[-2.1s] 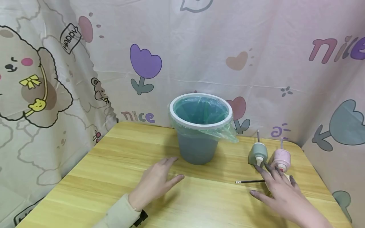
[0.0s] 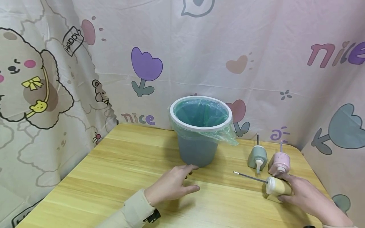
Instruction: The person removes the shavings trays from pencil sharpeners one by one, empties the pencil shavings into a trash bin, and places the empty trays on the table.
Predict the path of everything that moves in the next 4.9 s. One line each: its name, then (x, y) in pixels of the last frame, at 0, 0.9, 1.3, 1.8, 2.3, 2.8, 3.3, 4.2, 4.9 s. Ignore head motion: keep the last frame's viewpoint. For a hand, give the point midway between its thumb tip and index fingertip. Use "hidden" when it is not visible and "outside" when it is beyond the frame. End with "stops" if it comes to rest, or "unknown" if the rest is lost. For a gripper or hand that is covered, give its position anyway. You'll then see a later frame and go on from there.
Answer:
yellow pencil sharpener with black pencil: (278, 188) (263, 190) (255, 189) (246, 185) (234, 180) (228, 179) (224, 182) (220, 174) (220, 176)
clear yellow shavings tray: hidden (251, 196) (242, 193) (231, 189) (219, 185) (212, 184) (209, 186) (207, 181) (207, 183)
left hand: (195, 179) (199, 184) (202, 187) (206, 189) (208, 186) (209, 186) (210, 188) (207, 180) (207, 182)
right hand: (276, 190) (258, 193) (249, 194) (238, 189) (227, 184) (220, 183) (216, 185) (215, 176) (215, 178)

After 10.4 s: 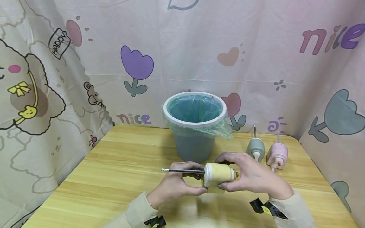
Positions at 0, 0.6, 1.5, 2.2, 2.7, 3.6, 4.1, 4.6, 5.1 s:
yellow pencil sharpener with black pencil: (218, 175) (221, 175) (222, 175) (228, 172) (230, 171) (236, 176) (234, 181) (229, 186) (225, 190)
clear yellow shavings tray: (204, 182) (205, 183) (206, 181) (207, 178) (205, 176) (198, 168) (195, 163) (193, 160) (192, 159)
left hand: (203, 183) (203, 183) (201, 182) (197, 178) (195, 177) (189, 170) (186, 166) (184, 164) (183, 162)
right hand: (215, 179) (217, 180) (218, 180) (224, 176) (226, 175) (231, 180) (230, 185) (227, 189) (223, 193)

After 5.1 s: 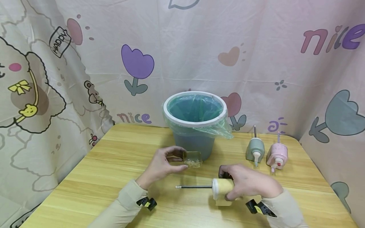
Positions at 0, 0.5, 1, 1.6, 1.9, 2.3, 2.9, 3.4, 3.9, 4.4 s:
yellow pencil sharpener with black pencil: (225, 190) (222, 192) (221, 193) (221, 195) stops
clear yellow shavings tray: (192, 159) (192, 159) (192, 159) (192, 159) (192, 159) (192, 158) (190, 156) (181, 146) (172, 127) (167, 112)
right hand: (222, 193) (220, 194) (219, 195) (218, 199) (217, 199) (212, 193) (214, 177) (230, 149) (232, 116) (226, 108)

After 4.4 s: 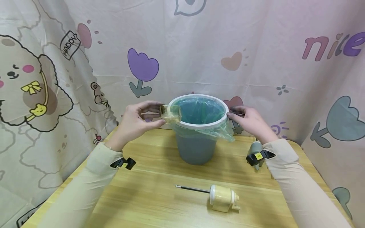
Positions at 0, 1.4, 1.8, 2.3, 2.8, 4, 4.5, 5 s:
clear yellow shavings tray: (171, 113) (181, 97) (182, 101) (185, 104) (185, 107) hidden hidden (177, 112)
left hand: (159, 114) (173, 97) (177, 100) (180, 105) (181, 106) (181, 105) (178, 106) (169, 114)

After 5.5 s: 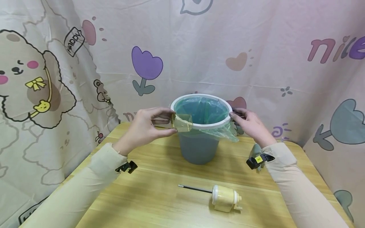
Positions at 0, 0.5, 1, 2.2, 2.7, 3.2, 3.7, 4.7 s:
clear yellow shavings tray: (182, 123) (184, 138) (184, 151) (190, 174) (194, 180) (194, 180) stops
left hand: (171, 124) (174, 139) (174, 152) (182, 174) (185, 181) (185, 181) (187, 182) (188, 165)
right hand: (229, 111) (231, 114) (234, 120) (237, 134) (237, 138) (240, 139) (244, 138) (253, 138)

